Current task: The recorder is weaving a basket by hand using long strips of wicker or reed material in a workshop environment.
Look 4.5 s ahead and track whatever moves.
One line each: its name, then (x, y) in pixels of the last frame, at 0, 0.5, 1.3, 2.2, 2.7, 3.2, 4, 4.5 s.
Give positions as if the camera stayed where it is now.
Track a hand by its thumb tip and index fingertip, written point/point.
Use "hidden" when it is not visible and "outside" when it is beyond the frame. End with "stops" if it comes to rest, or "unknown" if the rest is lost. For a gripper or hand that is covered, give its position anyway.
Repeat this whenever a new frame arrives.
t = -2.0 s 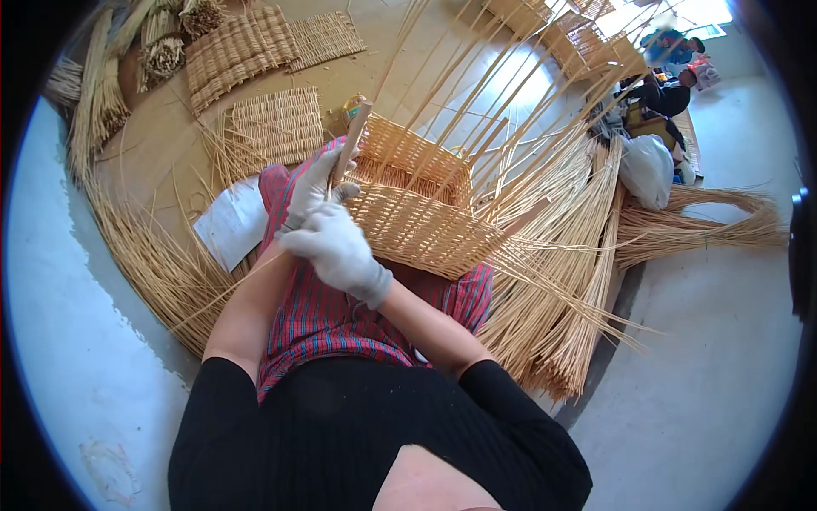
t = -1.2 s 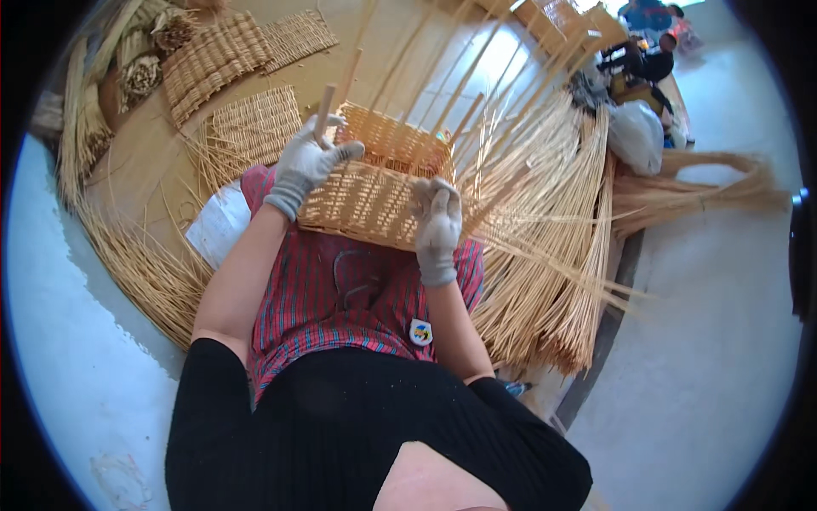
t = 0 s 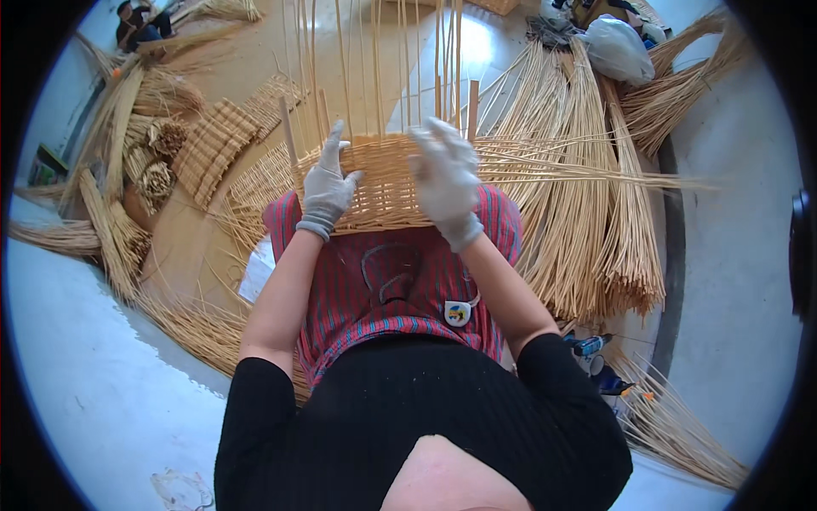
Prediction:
blue and white tape measure: (457, 312) (457, 312) (457, 312) (457, 312) (457, 312) (471, 230) (487, 70) (514, 81)
left hand: (365, 178)/(343, 129) (349, 175)/(339, 140) (310, 195)/(303, 168) (304, 162)/(297, 153) (421, 158)/(414, 130) (420, 165)/(416, 136) (254, 109)/(256, 116) (263, 102)/(272, 100)
right hand: (417, 160)/(420, 131) (362, 163)/(359, 145) (315, 180)/(317, 168) (385, 260)/(380, 252) (426, 279)/(420, 270) (439, 332)/(439, 319) (477, 68)/(488, 70) (499, 78)/(507, 79)

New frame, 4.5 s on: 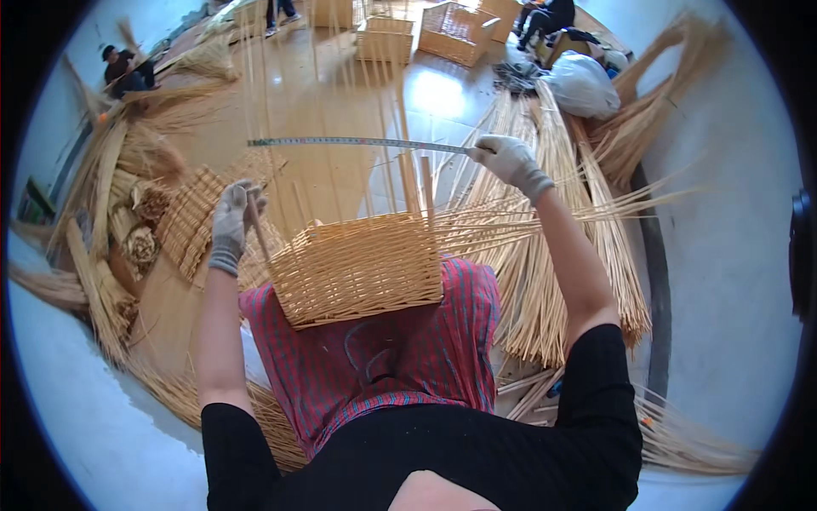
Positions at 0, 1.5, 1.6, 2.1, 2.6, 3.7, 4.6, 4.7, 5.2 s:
partly woven wicker basket: (357, 268) (358, 271) (358, 270) (359, 270) (359, 268) (403, 245) (408, 232) (411, 231) (415, 238)
blue and white tape measure: (485, 153) (461, 166) (438, 163) (424, 166) (465, 328) hidden (480, 193) (480, 187) (490, 200)
left hand: (241, 187)/(251, 183) (242, 190)/(251, 187) (254, 181)/(260, 184) (251, 184)/(245, 190) (424, 220)/(417, 175) (316, 203)/(283, 135) (361, 162)/(358, 181) (361, 166)/(358, 183) (343, 174)/(343, 185)
right hand: (470, 152)/(477, 150) (439, 166)/(447, 165) (419, 156)/(431, 157) (407, 164)/(418, 158) (445, 329)/(466, 306) (496, 116)/(483, 114) (478, 178)/(474, 185) (479, 175)/(473, 179) (492, 187)/(482, 192)

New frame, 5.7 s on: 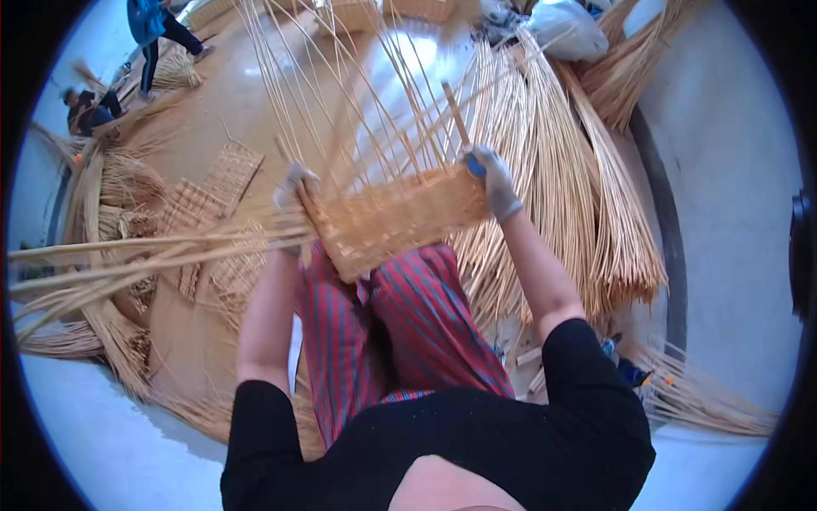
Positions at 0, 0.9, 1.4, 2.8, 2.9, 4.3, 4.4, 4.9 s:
partly woven wicker basket: (396, 217) (355, 213) (354, 273) (364, 295) (364, 295) (361, 271) stops
blue and white tape measure: (475, 165) (445, 161) (449, 228) (442, 255) (434, 247) (463, 149) (462, 152) (458, 176)
left hand: (294, 165)/(304, 176) (246, 151)/(258, 154) (229, 245)/(242, 236) (238, 322)/(227, 304) (222, 311)/(209, 291) (215, 209)/(220, 201) (217, 209)/(221, 201) (223, 229)/(223, 223)
right hand: (476, 145)/(465, 150) (452, 139)/(440, 145) (462, 209)/(444, 209) (423, 260)/(436, 256) (413, 246)/(426, 242) (447, 141)/(447, 133) (446, 143)/(442, 134) (452, 165)/(440, 156)

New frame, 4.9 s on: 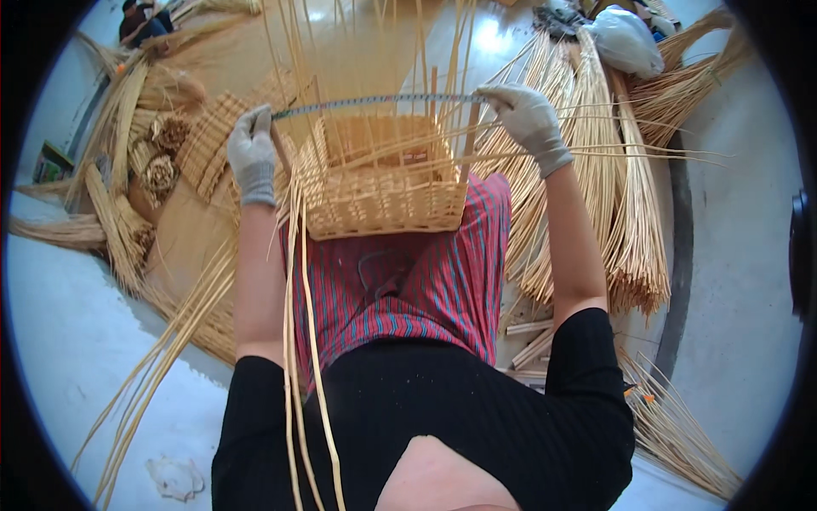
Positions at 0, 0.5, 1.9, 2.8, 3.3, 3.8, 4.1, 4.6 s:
blue and white tape measure: (492, 100) (480, 110) (493, 101) (463, 319) stops
left hand: (265, 112)/(267, 109) (277, 117)/(277, 109) (262, 122)/(255, 112) (325, 227)/(307, 211) (348, 215)/(326, 193) (335, 192)/(309, 152) (337, 190)/(306, 156) (344, 199)/(336, 193)
right hand: (488, 99)/(479, 91) (463, 115)/(480, 103) (488, 97)/(491, 97) (401, 191)/(395, 197) (420, 200)/(409, 213) (382, 170)/(382, 150) (318, 112)/(313, 102) (410, 228)/(414, 227)

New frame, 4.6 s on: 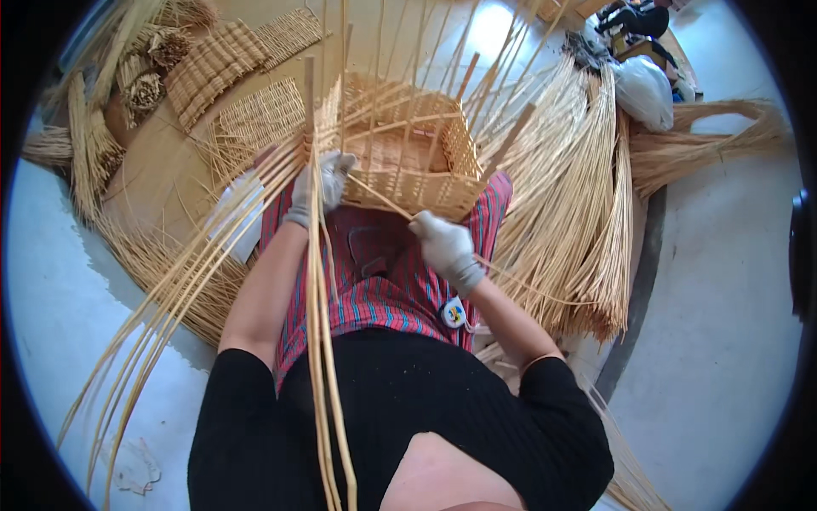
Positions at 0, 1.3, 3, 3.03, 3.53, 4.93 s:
left hand: (351, 163)/(342, 154) (354, 161)/(348, 158) (406, 165)/(397, 153) (408, 164)/(398, 153) (423, 143)/(407, 127) (307, 216)/(307, 205)
right hand: (418, 212)/(422, 211) (365, 138)/(371, 110) (465, 161)/(469, 146) (461, 148)/(465, 129) (502, 177)/(497, 165) (308, 296)/(305, 271)

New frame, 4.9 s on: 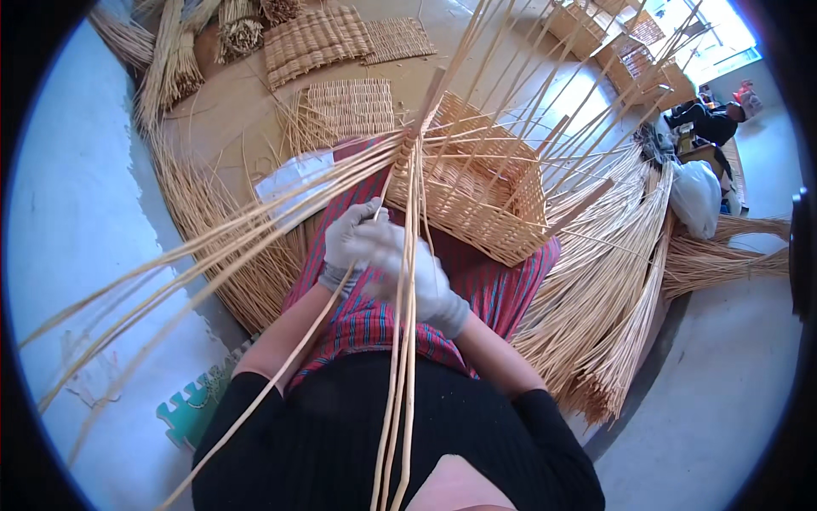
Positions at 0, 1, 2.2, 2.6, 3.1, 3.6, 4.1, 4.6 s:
partly woven wicker basket: (470, 181) (484, 179) (474, 179) (479, 175) (470, 176) (488, 182) (474, 180) (473, 184)
left hand: (376, 211)/(378, 201) (400, 167)/(403, 148) (415, 171)/(399, 143) (430, 195)/(429, 187) (456, 195)/(447, 197) (494, 181)/(491, 163) (505, 211)/(495, 207) (389, 174)/(376, 165)
right hand: (361, 284)/(367, 260) (516, 191)/(490, 193) (490, 145)/(523, 122) (506, 228)/(503, 224) (530, 189)/(542, 173) (555, 242)/(567, 241) (544, 249)/(547, 237) (430, 190)/(453, 168)

